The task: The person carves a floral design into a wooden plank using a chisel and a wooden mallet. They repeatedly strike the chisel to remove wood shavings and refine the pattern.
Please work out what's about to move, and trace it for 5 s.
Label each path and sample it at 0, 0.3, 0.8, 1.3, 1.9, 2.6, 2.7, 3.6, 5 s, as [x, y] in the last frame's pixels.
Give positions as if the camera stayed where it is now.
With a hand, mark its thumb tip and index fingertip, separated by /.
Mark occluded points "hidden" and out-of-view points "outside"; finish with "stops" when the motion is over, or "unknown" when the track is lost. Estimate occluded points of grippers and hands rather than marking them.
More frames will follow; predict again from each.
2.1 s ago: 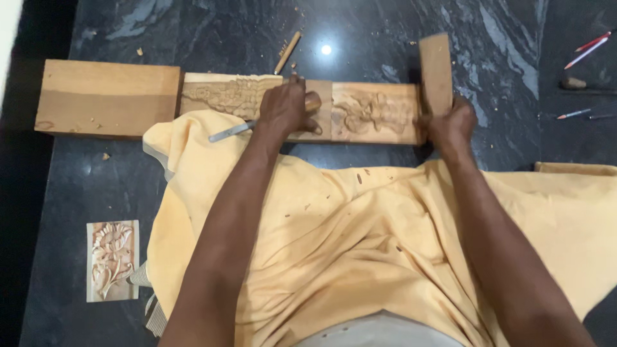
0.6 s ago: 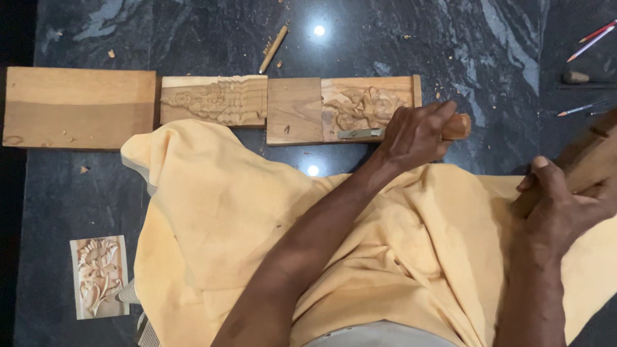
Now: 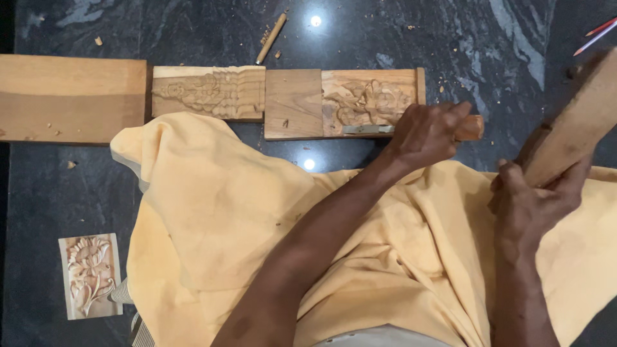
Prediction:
wooden-handled steel chisel: [413, 128] [411, 127] [433, 140] [414, 127] [411, 126] [412, 129] [413, 128] [410, 126] [410, 134]
wooden block mallet: [569, 130] [569, 140] [576, 155] [580, 176] [581, 173] [555, 126] [588, 169] [510, 128] [582, 153]
left hand: [450, 131]/[462, 113] [449, 130]/[459, 115] [483, 145]/[485, 146] [454, 132]/[465, 108] [450, 129]/[461, 111] [451, 133]/[462, 114] [452, 133]/[464, 112] [446, 125]/[460, 110] [450, 136]/[459, 124]
right hand: [493, 166]/[533, 139] [501, 163]/[528, 148] [527, 166]/[580, 155] [541, 168]/[553, 169] [542, 165]/[572, 169] [507, 174]/[549, 158] [528, 170]/[577, 159] [484, 169]/[518, 137] [527, 176]/[575, 159]

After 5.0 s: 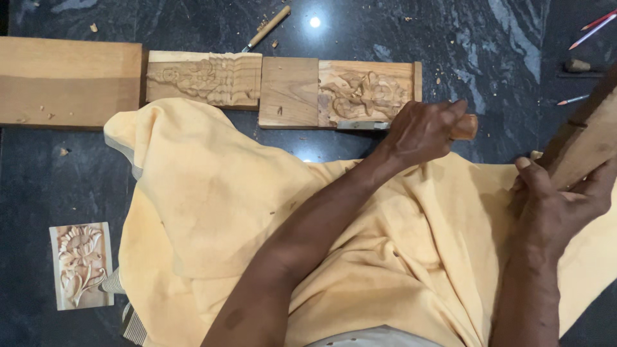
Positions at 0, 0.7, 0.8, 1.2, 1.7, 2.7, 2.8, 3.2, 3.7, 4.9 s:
wooden-handled steel chisel: [407, 126] [404, 125] [403, 124] [389, 119] [404, 125] [400, 122] [399, 124] [425, 135] [398, 125] [399, 121]
wooden block mallet: [578, 143] [497, 132] [524, 126] [561, 121] [567, 128] [590, 176] [576, 139] [583, 154] [586, 160] [586, 196]
left hand: [447, 128]/[456, 116] [441, 126]/[454, 113] [441, 125]/[455, 113] [440, 124]/[451, 117] [444, 125]/[450, 117] [436, 126]/[448, 111] [438, 126]/[445, 116] [456, 131]/[472, 133] [441, 124]/[446, 114] [437, 124]/[449, 104]
right hand: [524, 167]/[572, 149] [481, 172]/[515, 139] [487, 173]/[529, 137] [493, 168]/[548, 140] [501, 171]/[555, 147] [532, 171]/[569, 160] [493, 171]/[532, 159] [519, 172]/[580, 153] [526, 176]/[596, 160] [563, 177]/[555, 186]

